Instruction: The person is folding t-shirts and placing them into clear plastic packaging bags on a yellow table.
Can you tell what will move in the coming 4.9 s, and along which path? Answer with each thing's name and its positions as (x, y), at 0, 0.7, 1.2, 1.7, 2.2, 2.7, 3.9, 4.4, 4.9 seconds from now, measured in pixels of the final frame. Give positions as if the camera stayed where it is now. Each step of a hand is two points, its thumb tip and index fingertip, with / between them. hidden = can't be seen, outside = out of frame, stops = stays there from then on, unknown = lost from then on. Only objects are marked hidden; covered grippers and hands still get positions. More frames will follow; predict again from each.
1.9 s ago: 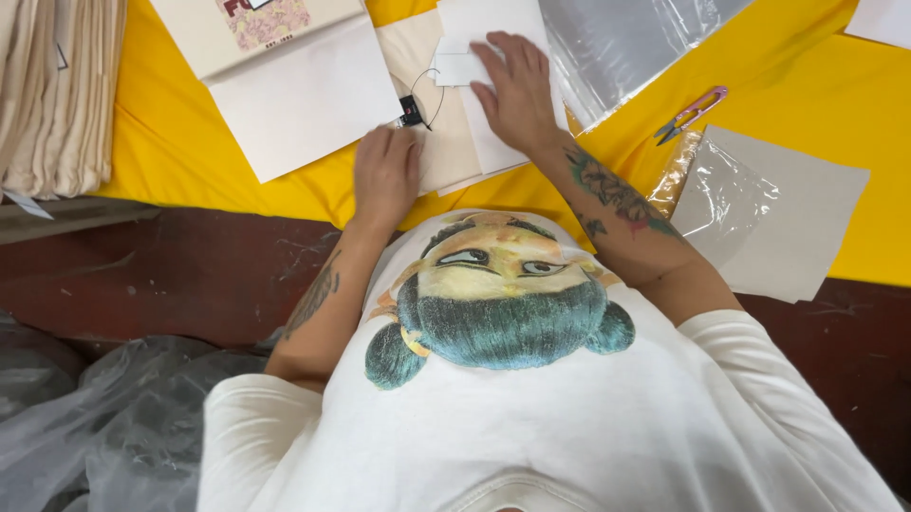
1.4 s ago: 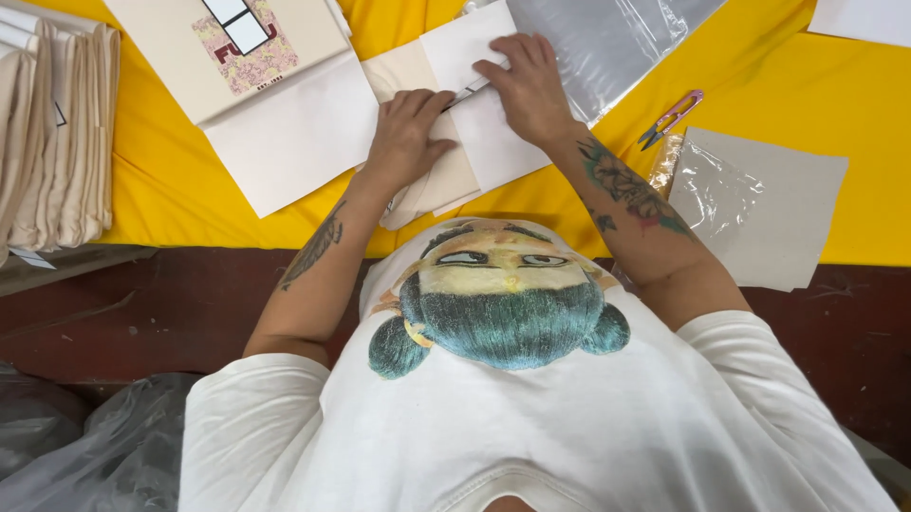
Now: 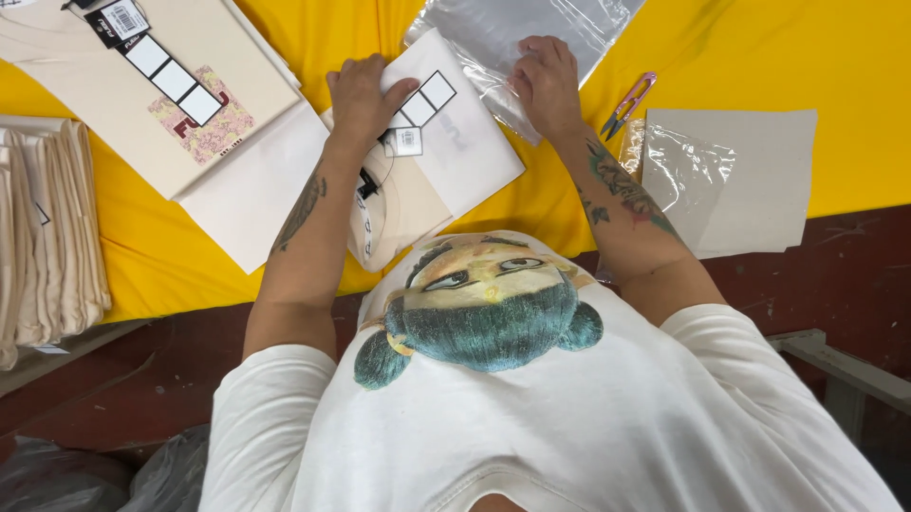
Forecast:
folded cream t-shirt with white paper and tags: (420, 154) (407, 128) stops
clear plastic packaging bag: (527, 50) (528, 31) (532, 16) (521, 30) (517, 27) (517, 24) (516, 28) (515, 18) (520, 16)
left hand: (417, 78)/(386, 77) (512, 44)/(502, 56) (480, 52)/(471, 62) (472, 29)/(456, 59) (525, 21)/(504, 22) outside/(508, 29) (444, 21)/(470, 23) outside (466, 11)/outside
right hand: (509, 77)/(516, 75) (538, 39)/(532, 40) (468, 93)/(479, 48) (531, 30)/(519, 34) outside outside/(561, 1) (477, 57)/outside outside outside

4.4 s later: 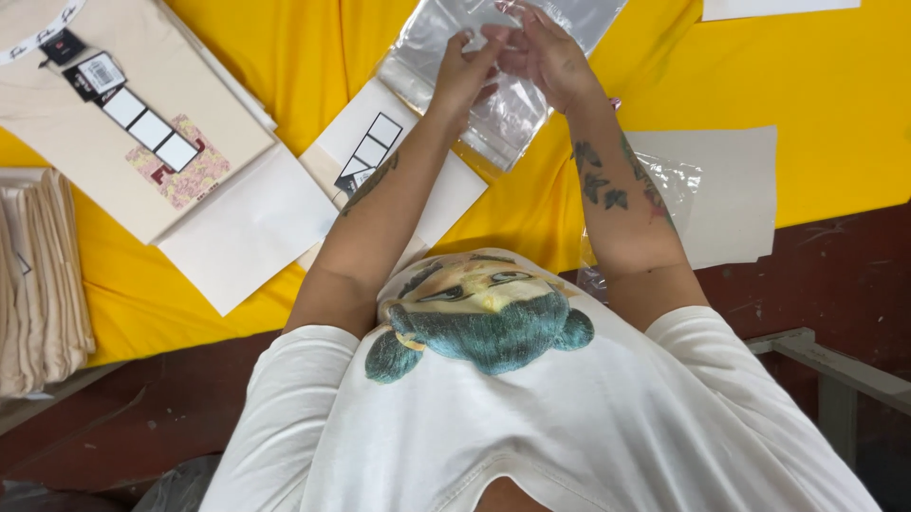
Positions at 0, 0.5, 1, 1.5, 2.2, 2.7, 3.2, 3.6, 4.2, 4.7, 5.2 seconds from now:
folded cream t-shirt with white paper and tags: (390, 174) (390, 174) (394, 194) (399, 220) (443, 161) (445, 140) (483, 160) (482, 153) (491, 148) (475, 155) (457, 157)
clear plastic packaging bag: (495, 68) (500, 67) (503, 76) (501, 76) (516, 68) (512, 60) (508, 53) (516, 39) (519, 36) (498, 52) (468, 69)
left hand: (498, 33)/(477, 32) (449, 56)/(438, 38) (376, 114)/(358, 112) (376, 145)/(377, 149) (418, 77)/(431, 53) (381, 66)/(383, 41) (445, 123)/(431, 72) (519, 47)/(523, 38) (507, 44)/(525, 33) (474, 123)/(511, 116) (367, 99)/(378, 101)
right hand: (526, 11)/(498, 6) (508, 30)/(487, 21) (455, 98)/(435, 74) (490, 54)/(469, 32) (469, 124)/(449, 104) (543, 111)/(538, 113) (565, 97)/(558, 99) (546, 82)/(566, 66) (516, 84)/(519, 87) (554, 71)/(531, 71) (499, 111)/(510, 109)

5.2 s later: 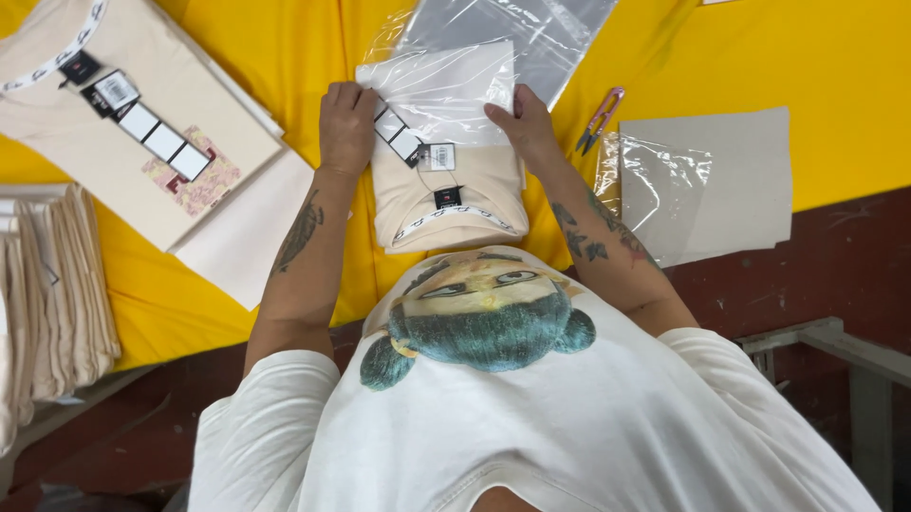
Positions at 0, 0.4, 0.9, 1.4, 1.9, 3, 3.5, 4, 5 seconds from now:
folded cream t-shirt with white paper and tags: (444, 149) (448, 149) (450, 151) (451, 165) (442, 172) (446, 171) (447, 167) stops
clear plastic packaging bag: (455, 64) (450, 79) (449, 83) (452, 106) (439, 121) (447, 112) (448, 122) (449, 120) (443, 112)
left hand: (358, 99)/(370, 100) (339, 91)/(349, 85) (351, 59)/(350, 86) (369, 149)/(374, 165) (385, 205)/(374, 211) (471, 168)/(460, 155) (484, 198)/(477, 182) (449, 173)/(447, 161) (409, 171)/(409, 164)
right hand: (488, 104)/(500, 102) (495, 112)/(498, 86) (484, 119)/(497, 94) (494, 135)/(506, 107) (489, 168)/(492, 154) (482, 112)/(483, 115) (491, 150)/(490, 148) (490, 151)/(491, 149) (480, 154)/(482, 152)

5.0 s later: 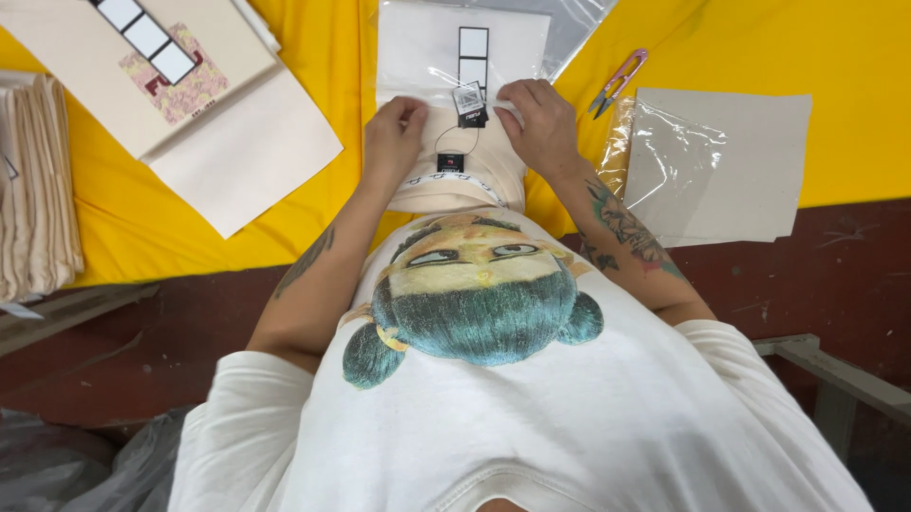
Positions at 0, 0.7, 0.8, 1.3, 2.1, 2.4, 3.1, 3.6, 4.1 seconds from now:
folded cream t-shirt with white paper and tags: (458, 107) (439, 101) (446, 97) (451, 71) (467, 42) (485, 25) outside outside outside
clear plastic packaging bag: (464, 50) (476, 36) (492, 36) (506, 19) outside outside outside (449, 13) (472, 5)
left hand: (419, 113)/(421, 106) (387, 158)/(407, 142) (407, 152)/(412, 136) (394, 113)/(400, 97) (428, 112)/(433, 93) (441, 89)/(454, 77) (440, 33)/outside (424, 35)/(442, 48) (430, 76)/(441, 51)
right hand: (497, 102)/(500, 98) (451, 87)/(460, 90) (443, 94)/(454, 103) (434, 81)/(447, 74) (427, 41)/(411, 28) outside/(386, 9) (356, 145)/(332, 156) (517, 72)/(514, 77) (486, 102)/(498, 103)

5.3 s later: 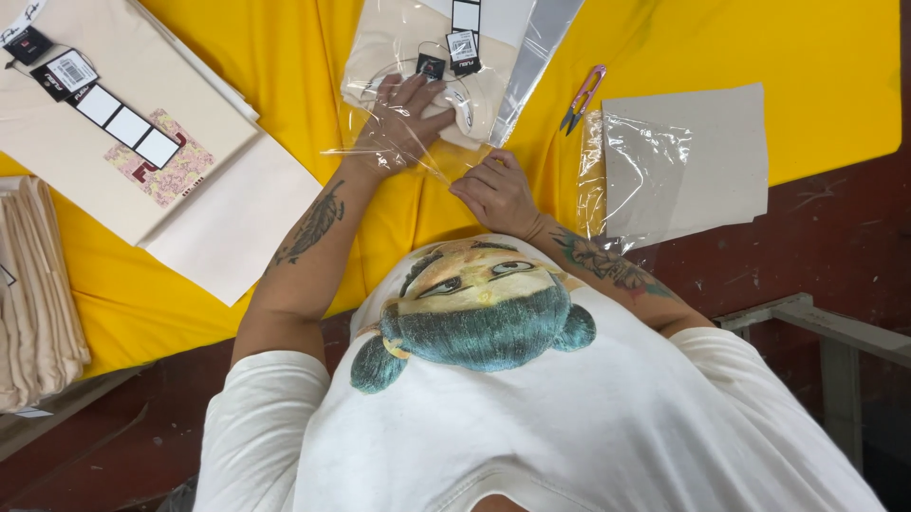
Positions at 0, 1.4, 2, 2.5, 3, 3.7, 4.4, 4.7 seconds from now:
folded cream t-shirt with white paper and tags: (438, 50) (459, 63) (451, 59) (448, 74) (438, 85) (426, 98) (420, 140) (415, 142)
clear plastic packaging bag: (430, 74) (446, 77) (436, 79) (434, 92) (431, 114) (427, 141) (427, 174) (424, 173)
left hand: (437, 128)/(452, 113) (367, 93)/(373, 88) (376, 127)/(370, 109) (387, 84)/(393, 81) unknown
right hand: (450, 184)/(457, 186) (448, 167)/(459, 141) (422, 171)/(405, 151) (433, 207)/(423, 194) (467, 94)/(442, 90) (446, 146)/(445, 103) (407, 169)/(403, 128) (405, 171)/(398, 127)

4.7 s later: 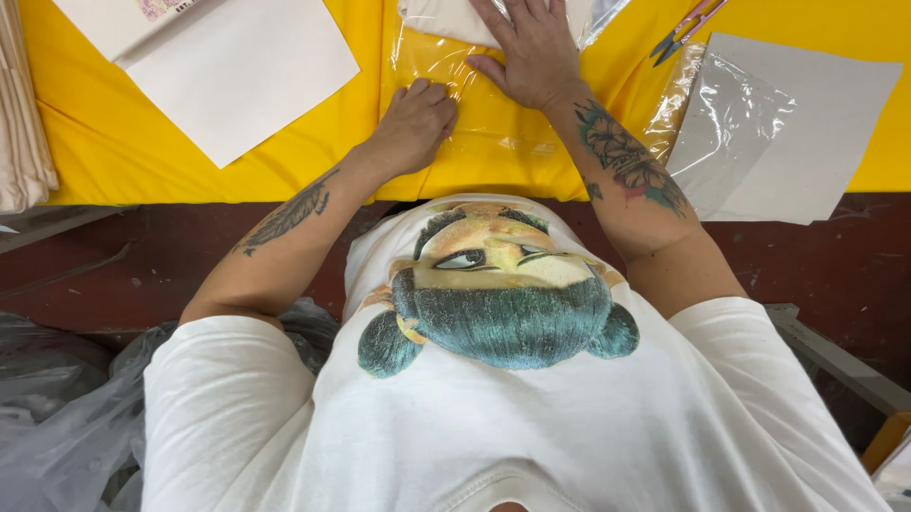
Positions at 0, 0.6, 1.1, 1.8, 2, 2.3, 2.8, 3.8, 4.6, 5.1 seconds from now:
folded cream t-shirt with white paper and tags: (484, 17) (496, 8) (503, 12) outside outside (498, 12) (504, 29) outside outside outside
clear plastic packaging bag: (481, 64) (478, 50) (490, 50) (501, 51) (491, 54) (486, 55) (499, 60) outside outside outside
left hand: (448, 121)/(445, 127) (315, 245)/(316, 251) (321, 225)/(352, 218) (531, 66)/(567, 32) (507, 62)/(534, 19) (405, 69)/(453, 57) (417, 133)/(444, 115) (412, 18)/(417, 35) (483, 99)/(496, 89) (510, 30)/outside
right hand: (461, 53)/outside (469, 47)/outside (535, 145)/(516, 130) (590, 144)/(604, 114) (568, 119)/(551, 93) (556, 137)/(534, 133) (568, 135)/(565, 123) (611, 31)/(599, 50) (604, 18)/(603, 39) (611, 17)/(619, 21)

